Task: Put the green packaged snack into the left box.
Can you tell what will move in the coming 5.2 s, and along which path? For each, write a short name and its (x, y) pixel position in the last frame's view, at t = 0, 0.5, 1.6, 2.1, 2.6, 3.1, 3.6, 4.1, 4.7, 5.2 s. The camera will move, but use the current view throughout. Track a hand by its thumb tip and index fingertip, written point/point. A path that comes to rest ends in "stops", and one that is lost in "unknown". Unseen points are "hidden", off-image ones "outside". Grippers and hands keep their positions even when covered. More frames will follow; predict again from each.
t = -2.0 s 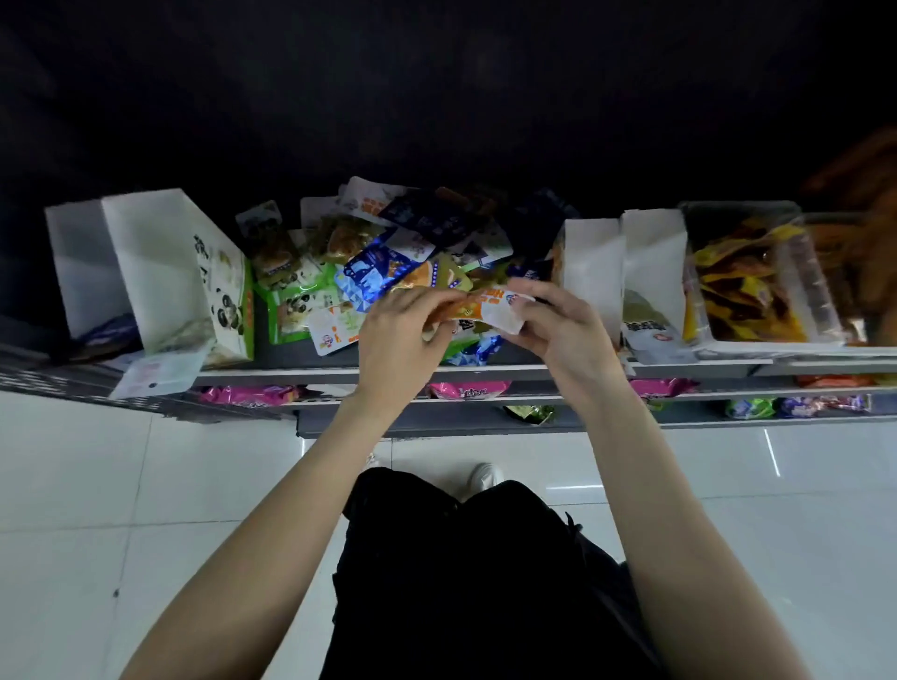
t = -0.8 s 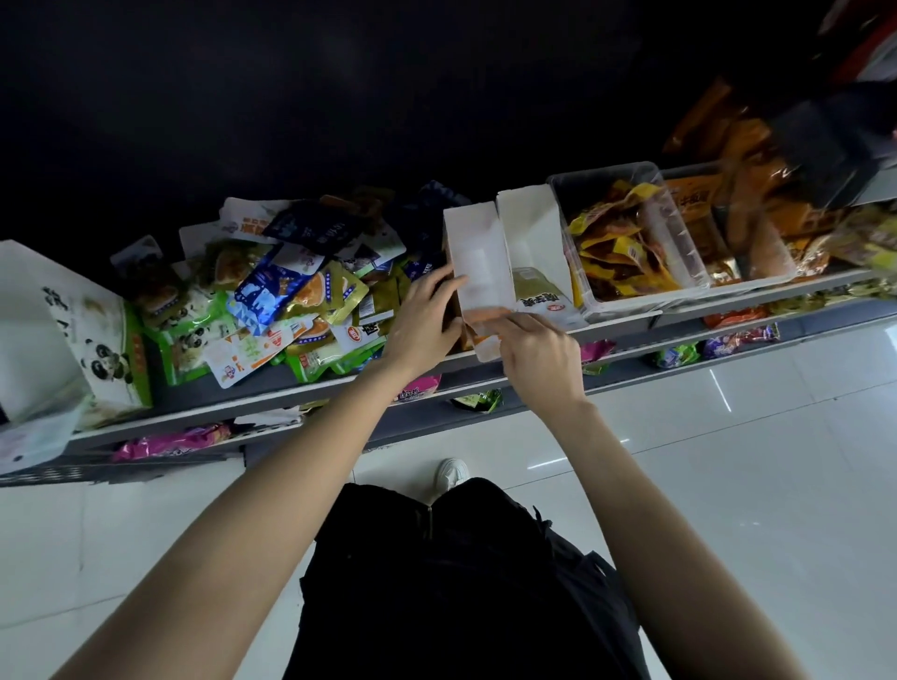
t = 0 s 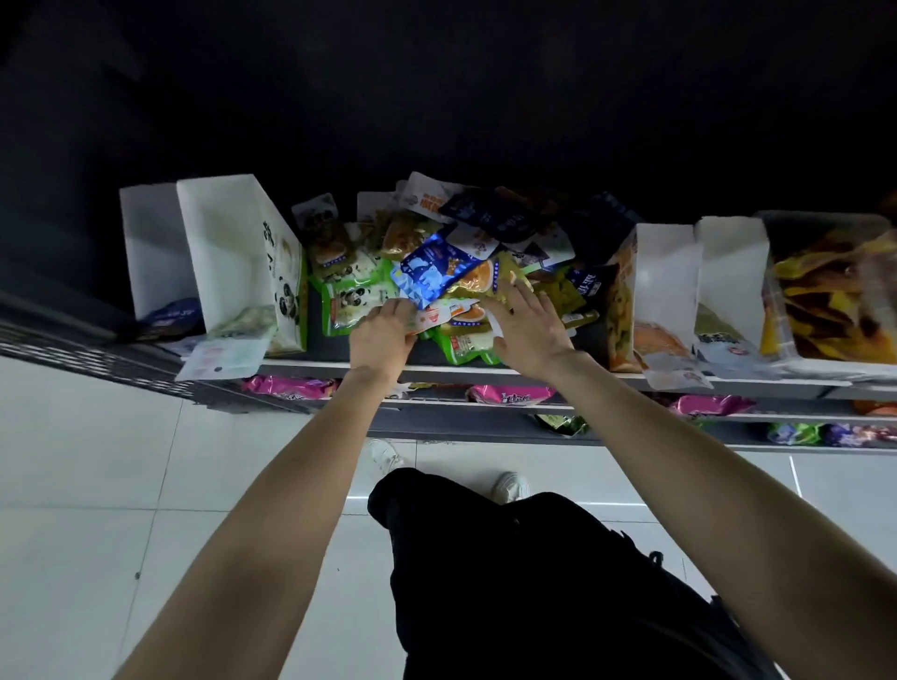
orange and white snack packet: (435, 314) (410, 335) (708, 314) (652, 333) (655, 335) stops
green panda snack packet: hidden hidden (434, 332) (434, 332) (430, 327) (426, 323) (429, 270) (390, 241) (252, 225) (237, 313)
left hand: (415, 329)/(408, 302) (394, 326)/(388, 297) (674, 314)/(673, 297) (627, 344)/(625, 284) (500, 326)/(488, 310) (426, 337)/(403, 314) (384, 233)/(387, 230) (377, 249)/(378, 249) (175, 315)/(168, 294) (176, 357)/(167, 338)
right hand: (496, 334)/(484, 288) (489, 327)/(476, 295) (765, 323)/(763, 319) (695, 355)/(682, 350) (608, 313)/(588, 307) (478, 341)/(455, 301) (445, 315)/(469, 273) (425, 283)/(432, 256) (272, 234)/(282, 209) (257, 307)/(250, 298)

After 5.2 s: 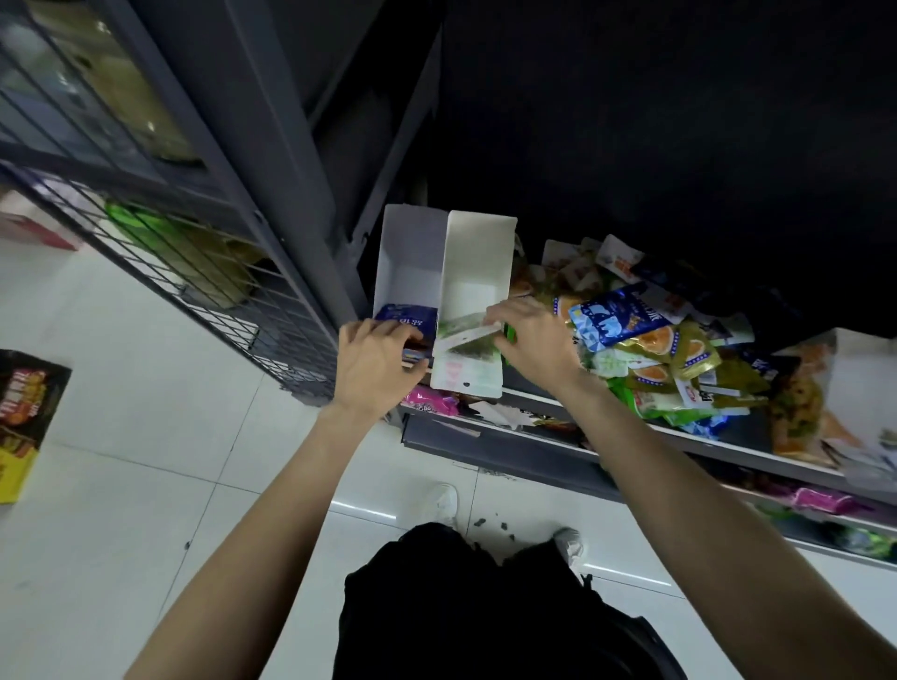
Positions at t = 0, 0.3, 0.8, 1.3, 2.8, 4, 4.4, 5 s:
green panda snack packet: (543, 345) (543, 345) (543, 345) (587, 369) (464, 325) (471, 316) stops
green panda snack packet: hidden hidden hidden (563, 339) hidden (568, 359) (590, 368) (556, 257)
left hand: (420, 363)/(415, 344) (423, 359)/(426, 337) (599, 379)/(597, 352) (585, 384)/(556, 348) (457, 383)/(459, 355) (578, 375)/(541, 346) (576, 385)/(572, 379) (459, 351)/(450, 333)
right hand: (497, 334)/(489, 324) (497, 357)/(488, 346) (606, 389)/(604, 357) (626, 390)/(625, 359) (492, 305)/(477, 287) (650, 403)/(639, 381) (632, 360)/(638, 351) (577, 264)/(588, 249)

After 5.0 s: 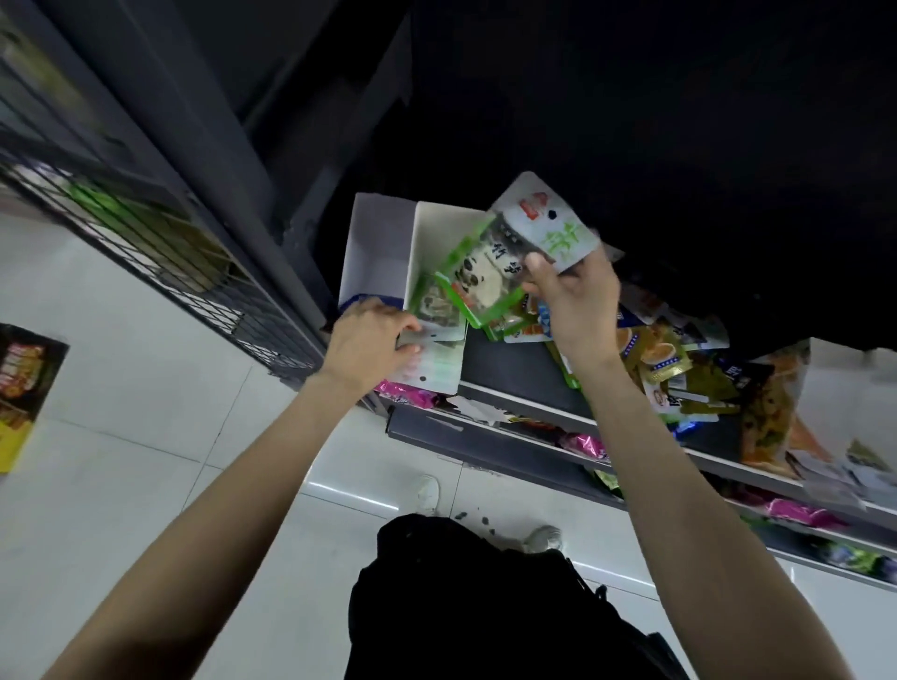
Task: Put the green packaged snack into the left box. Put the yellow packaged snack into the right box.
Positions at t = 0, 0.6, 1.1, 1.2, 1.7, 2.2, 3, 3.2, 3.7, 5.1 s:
green panda snack packet: (514, 252) (439, 299) (440, 302) (440, 304) (440, 304) (440, 304) (440, 304) (440, 304) (440, 304) hidden
yellow and white snack packet: hidden hidden hidden hidden (629, 384) (638, 381) (644, 388) (691, 402) (753, 461) (875, 447)
left hand: (419, 344)/(412, 325) (407, 323)/(410, 329) (413, 342)/(415, 341) (425, 337)/(428, 336) (610, 407)/(588, 380) (626, 398)/(597, 368) (633, 380)/(631, 356) (646, 347)/(655, 372) (727, 461)/(742, 419) (689, 395)/(685, 372)
right hand: (531, 260)/(544, 245) (454, 278)/(459, 273) (470, 316)/(456, 311) (481, 319)/(466, 311) (653, 423)/(658, 394) (696, 386)/(691, 388) (650, 426)/(663, 381) (724, 400)/(716, 390) (807, 472)/(827, 463) (792, 421)/(772, 404)

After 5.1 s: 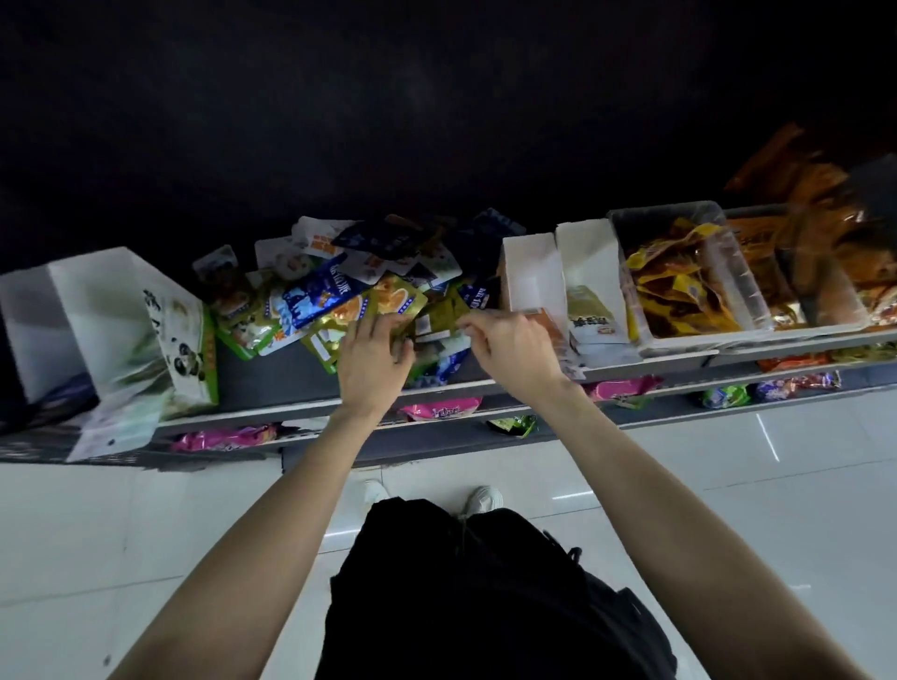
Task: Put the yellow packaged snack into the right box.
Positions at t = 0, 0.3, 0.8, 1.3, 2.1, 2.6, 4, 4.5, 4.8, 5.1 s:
yellow and white snack packet: (397, 300) (402, 301) (424, 333) (571, 314) (584, 310) (586, 312) (586, 312) hidden hidden hidden
yellow and white snack packet: hidden hidden (345, 319) (345, 319) (345, 319) (347, 321) (397, 380) (640, 321) (586, 308) (582, 303)
left hand: (408, 339)/(400, 319) (400, 330)/(396, 293) (421, 363)/(419, 351) (534, 308)/(549, 286) (520, 324)/(507, 283) (370, 339)/(361, 330) (380, 391)/(383, 377) (508, 311)/(497, 278) (510, 331)/(489, 304) (516, 336)/(503, 314)
right hand: (477, 328)/(462, 319) (434, 342)/(431, 308) (455, 344)/(457, 315) (591, 317)/(621, 260) (621, 345)/(602, 319) (480, 347)/(457, 331) (408, 400)/(442, 350) (692, 342)/(685, 342) (624, 311)/(606, 302) (622, 344)/(608, 343)

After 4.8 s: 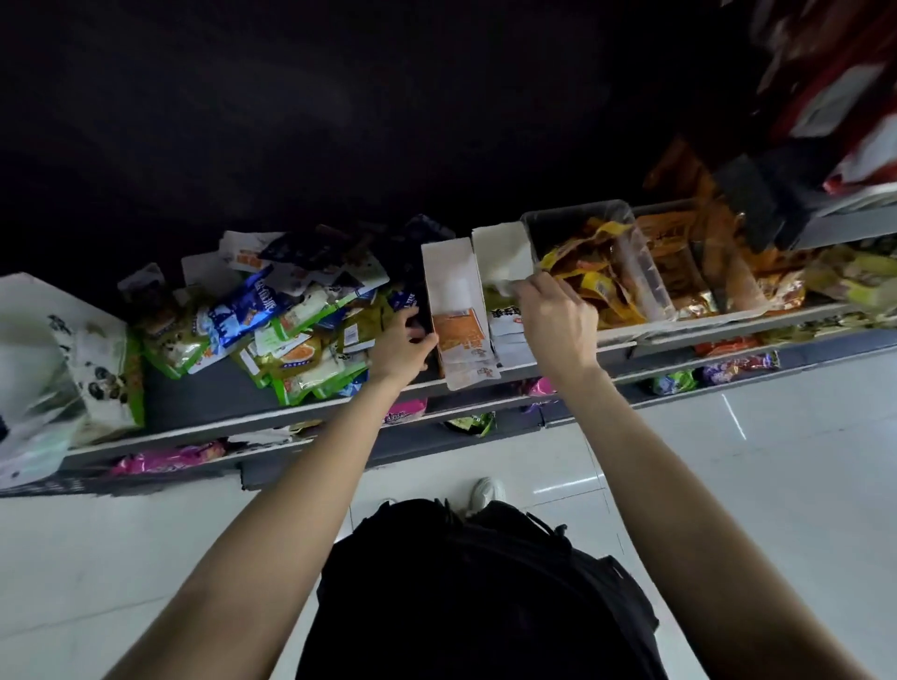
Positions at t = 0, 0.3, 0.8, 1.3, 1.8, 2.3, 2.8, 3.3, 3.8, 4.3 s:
yellow and white snack packet: (364, 325) (364, 325) (364, 325) (353, 333) (353, 363) (317, 326) (328, 333) (531, 286) (503, 291) (500, 296)
yellow and white snack packet: hidden hidden hidden hidden (365, 363) (322, 376) (334, 364) (345, 353) stops
left hand: (435, 334)/(416, 309) (442, 339)/(431, 319) (318, 367)/(319, 358) (304, 386)/(302, 359) (351, 362)/(348, 341) (311, 317)/(304, 331) (311, 336)/(310, 328) (436, 327)/(420, 302) (433, 331)/(429, 309) (341, 380)/(312, 356)
right hand: (536, 310)/(518, 302) (542, 341)/(530, 341) (394, 355)/(378, 346) (386, 354)/(364, 350) (388, 329)/(375, 319) (330, 363)/(341, 323) (358, 357)/(386, 337) (547, 283)/(544, 280) (524, 332)/(501, 312) (375, 383)/(359, 352)

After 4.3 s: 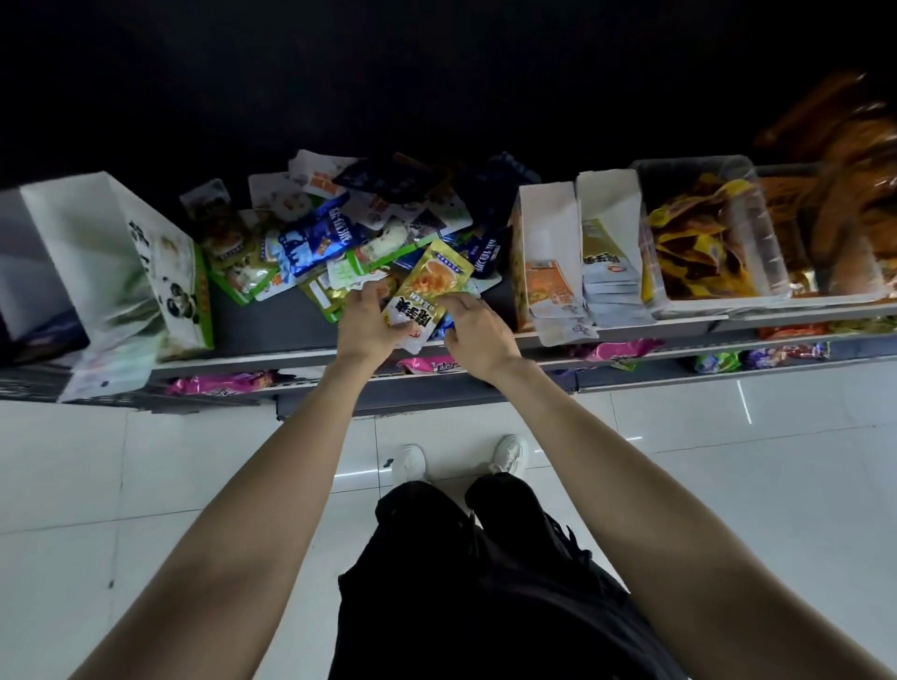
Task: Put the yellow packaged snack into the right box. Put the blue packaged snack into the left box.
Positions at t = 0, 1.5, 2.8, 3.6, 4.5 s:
yellow and white snack packet: (426, 294) (608, 248) (600, 256) stops
blue snack packet: (317, 238) (317, 238) (333, 232) (200, 324) (35, 340)
left hand: (416, 323)/(385, 294) (568, 254)/(594, 205) (320, 247)/(296, 205) (123, 334)/(128, 299) (15, 383)/(12, 369)
right hand: (453, 330)/(437, 296) (659, 268)/(635, 263) (340, 303)/(356, 250) (221, 321)/(263, 337) (48, 321)/(14, 308)

